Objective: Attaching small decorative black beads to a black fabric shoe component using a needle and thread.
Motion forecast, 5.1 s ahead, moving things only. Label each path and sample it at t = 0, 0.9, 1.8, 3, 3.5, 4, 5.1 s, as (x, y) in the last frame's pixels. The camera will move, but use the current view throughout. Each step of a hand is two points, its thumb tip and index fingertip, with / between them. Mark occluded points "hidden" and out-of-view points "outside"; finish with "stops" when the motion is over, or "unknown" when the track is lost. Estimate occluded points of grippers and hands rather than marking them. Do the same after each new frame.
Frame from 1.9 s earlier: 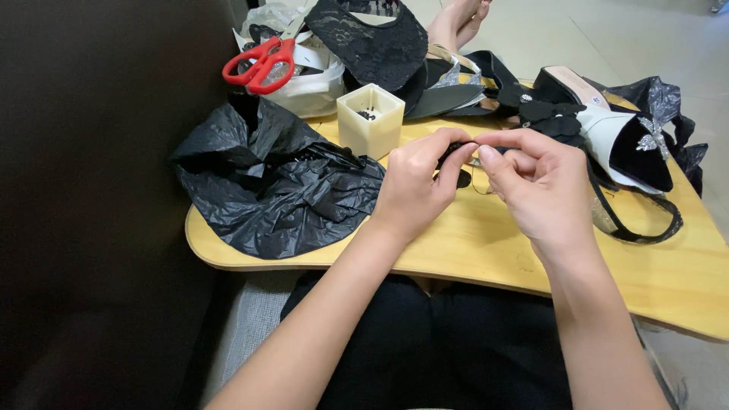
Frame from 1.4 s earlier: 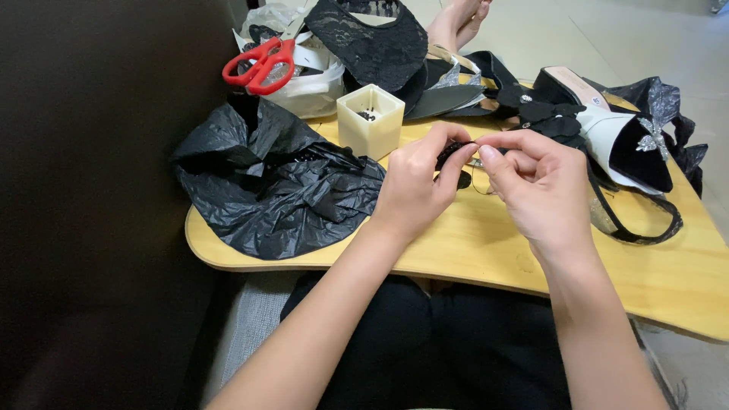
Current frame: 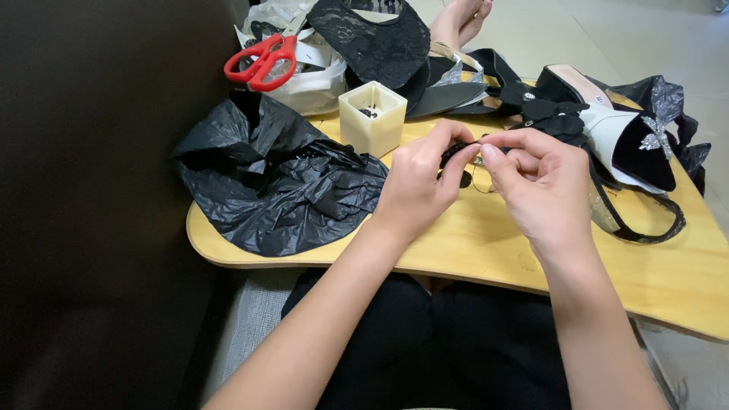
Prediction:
right hand: (487, 150)/(484, 138) (487, 148)/(485, 139) (492, 140)/(471, 136) (497, 140)/(472, 136) (499, 138)/(473, 135) (490, 143)/(471, 140) (488, 147)/(472, 140)

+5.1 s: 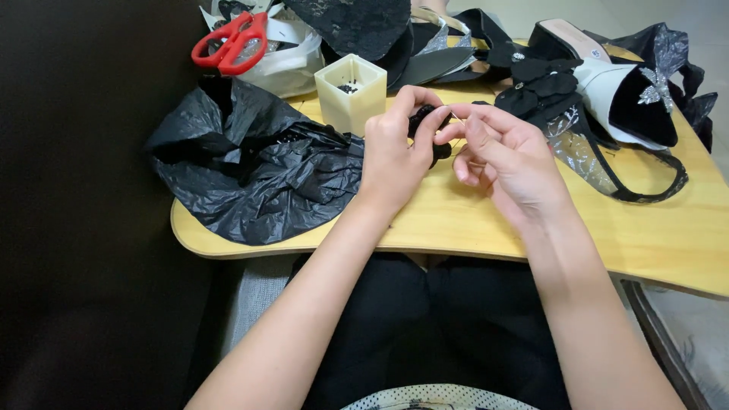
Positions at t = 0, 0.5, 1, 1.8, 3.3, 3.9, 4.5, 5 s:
black fabric flower with beaded edge: (427, 125) (427, 125) (428, 126) (435, 138) (415, 129) (398, 118) (398, 145) (383, 121)
sewing needle with black thread: (456, 116) (457, 117) (457, 115) (516, 84) hidden (498, 115) (495, 121) (483, 120)
left hand: (443, 104)/(440, 103) (442, 106)/(440, 105) (442, 106)/(441, 106) (462, 121)/(454, 125) (428, 96)/(432, 105) (410, 93)/(409, 86) (430, 145)/(420, 144) (404, 124)/(394, 117)
right hand: (466, 115)/(452, 109) (478, 104)/(452, 107) (474, 105)/(452, 109) (523, 76)/(517, 96) (578, 81)/(565, 101) (500, 101)/(501, 123) (502, 104)/(497, 111) (487, 114)/(480, 127)

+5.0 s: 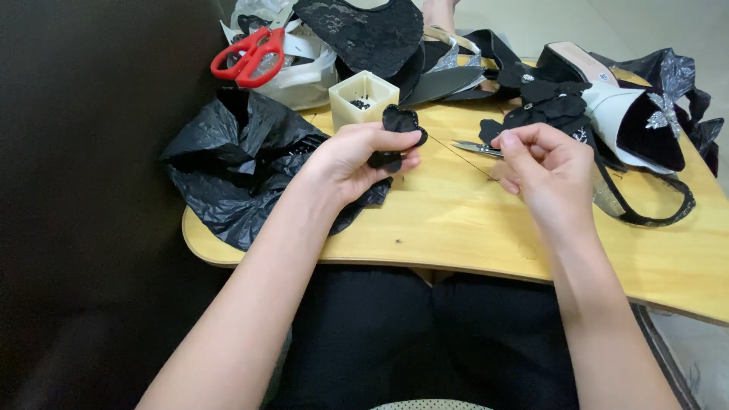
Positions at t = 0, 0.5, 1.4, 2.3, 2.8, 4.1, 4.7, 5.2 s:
black fabric flower with beaded edge: (399, 137) (400, 144) (424, 160) (423, 161) (425, 163) (425, 150) (419, 153) (415, 161)
sewing needle with black thread: (498, 139) (485, 141) (466, 155) (463, 158) (458, 159) (454, 151) (450, 153) (444, 155)
left hand: (419, 140)/(410, 133) (423, 153)/(418, 148) (448, 173)/(441, 168) (450, 173)/(439, 174) (452, 172)/(445, 173) (451, 157)/(445, 161) (446, 161)/(445, 161) (437, 158)/(441, 159)
right hand: (502, 133)/(495, 145) (495, 139)/(488, 137) (466, 152)/(467, 154) (461, 155)/(466, 156) (460, 157)/(465, 160) (455, 151)/(453, 138) (451, 155)/(452, 146) (446, 158)/(446, 149)

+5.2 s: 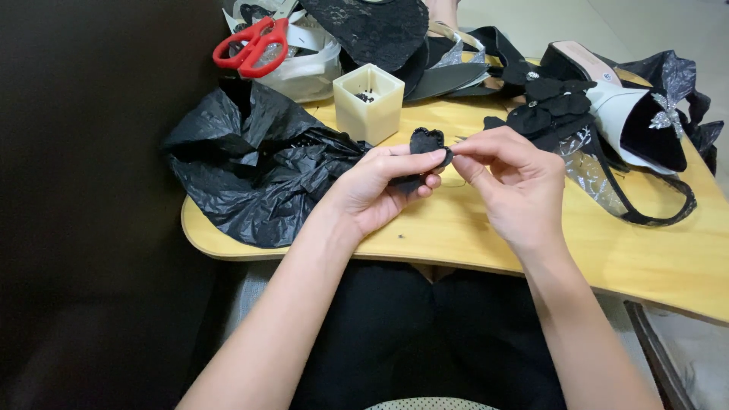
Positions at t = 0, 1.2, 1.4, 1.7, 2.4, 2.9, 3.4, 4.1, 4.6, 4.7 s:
left hand: (443, 155)/(447, 156) (442, 167)/(444, 165) stops

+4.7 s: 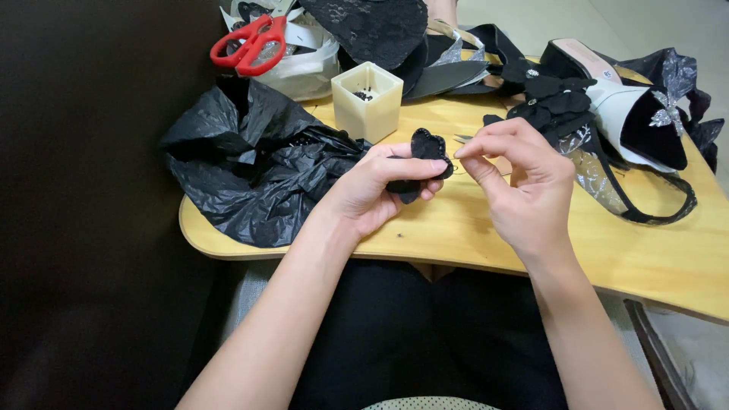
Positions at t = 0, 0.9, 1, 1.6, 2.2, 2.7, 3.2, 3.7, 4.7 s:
black fabric flower with beaded edge: (421, 164) (421, 164) (421, 165) (421, 163) (419, 158) (419, 163) (407, 147) (406, 172) (415, 183)
sewing needle with black thread: (452, 158) (454, 158) (454, 158) (450, 158) (445, 156) (438, 155) (624, 45) (575, 63) (449, 180)
left hand: (445, 168)/(447, 161) (444, 169)/(445, 163) (444, 169)/(445, 162) (444, 166)/(444, 162) (439, 160)/(439, 158) (446, 169)/(438, 174) (400, 170)/(383, 172) (423, 188)/(404, 190) (434, 200)/(421, 199)
right hand: (460, 152)/(460, 151) (460, 153)/(462, 151) (459, 152)/(460, 152) (451, 154)/(454, 151) (451, 157)/(455, 142) (443, 145)/(443, 152) (615, 49)/(602, 69) (578, 59)/(574, 73) (455, 168)/(455, 173)

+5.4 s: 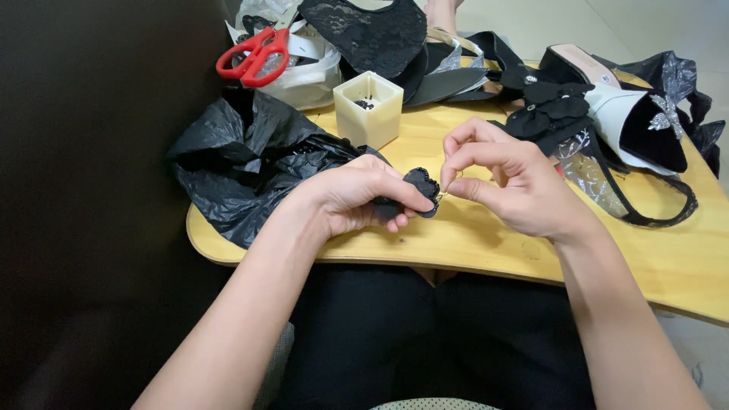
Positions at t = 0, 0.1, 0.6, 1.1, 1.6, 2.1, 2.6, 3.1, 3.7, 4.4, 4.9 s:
black fabric flower with beaded edge: (412, 194) (412, 193) (406, 175) (400, 153) (366, 127) (338, 111) (344, 115) (391, 145) (408, 180) (403, 184) (402, 187)
sewing needle with black thread: (442, 194) (440, 193) (433, 172) (434, 167) (460, 161) (463, 174) (442, 156) (417, 134) (439, 150) (434, 160) (437, 159)
left hand: (431, 211)/(422, 209) (430, 210)/(421, 208) (429, 184)/(421, 184) (426, 157)/(420, 155) (391, 122)/(380, 125) (360, 105)/(357, 107) (368, 111)/(362, 121) (419, 142)/(411, 135) (431, 149)/(426, 146) (432, 154)/(419, 150) (434, 160)/(417, 149)
right hand: (444, 186)/(441, 190) (442, 188)/(441, 192) (441, 173)/(424, 155) (443, 164)/(447, 163) (470, 166)/(473, 174) (484, 180)/(485, 190) (471, 179)/(471, 169) (419, 139)/(413, 133) (445, 144)/(437, 152) (435, 159)/(431, 172) (442, 160)/(437, 173)

